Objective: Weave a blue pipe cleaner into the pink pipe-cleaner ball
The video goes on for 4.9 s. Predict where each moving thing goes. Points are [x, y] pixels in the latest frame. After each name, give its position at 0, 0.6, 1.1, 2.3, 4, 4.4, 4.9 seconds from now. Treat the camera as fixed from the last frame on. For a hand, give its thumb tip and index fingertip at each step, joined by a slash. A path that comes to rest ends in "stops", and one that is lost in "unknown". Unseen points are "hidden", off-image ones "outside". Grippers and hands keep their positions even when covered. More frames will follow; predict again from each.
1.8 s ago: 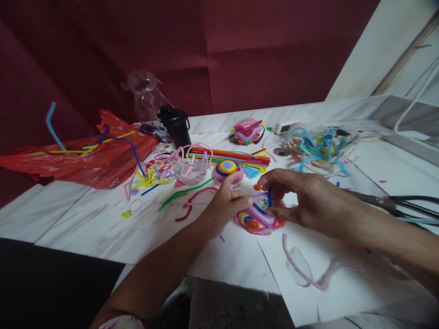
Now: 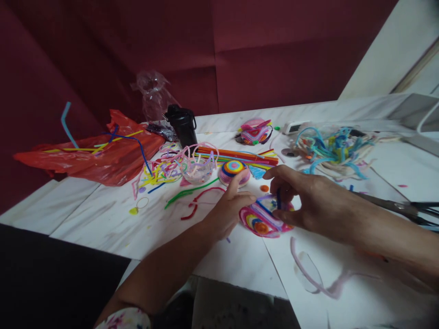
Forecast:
short dark blue pipe cleaner: [275, 215] [276, 216] [278, 213] [273, 204] [265, 210] stops
left hand: [258, 198]/[249, 171] [261, 203]/[248, 170] [262, 201]/[249, 169] [289, 216]/[259, 169] [273, 216]/[249, 170] [271, 216]/[249, 168] [275, 214]/[253, 172]
right hand: [277, 210]/[265, 184] [279, 211]/[267, 185] [278, 203]/[266, 178] [275, 207]/[277, 192] unknown

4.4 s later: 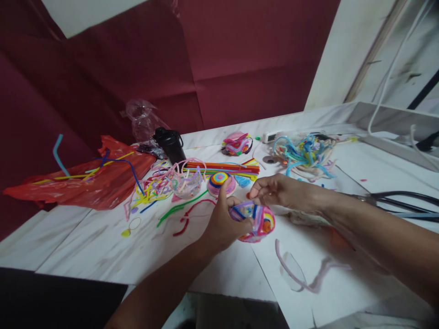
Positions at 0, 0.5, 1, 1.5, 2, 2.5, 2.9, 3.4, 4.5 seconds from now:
short dark blue pipe cleaner: [247, 217] [245, 215] [247, 215] [246, 213] [246, 230] [248, 230] [250, 232] [248, 229] [254, 219]
left hand: [252, 222]/[231, 180] [255, 220]/[235, 183] [255, 223]/[235, 182] [254, 220]/[238, 184] [259, 215]/[244, 182] [259, 217]/[247, 182] [259, 219]/[245, 181] [259, 218]/[243, 179] [265, 209]/[256, 174]
right hand: [256, 208]/[254, 199] [258, 209]/[256, 191] [261, 210]/[260, 196] [256, 214]/[260, 209] [253, 217]/[259, 211] [259, 230]/[257, 212] [261, 230]/[258, 208] [268, 226]/[264, 207] [276, 208]/[265, 198]

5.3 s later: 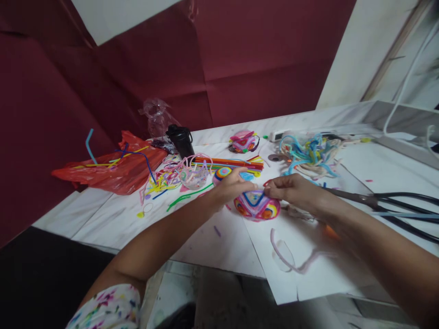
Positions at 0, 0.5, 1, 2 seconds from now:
left hand: [259, 188]/[251, 172] [257, 207]/[248, 195] [252, 205]/[253, 191] [253, 201]/[246, 179]

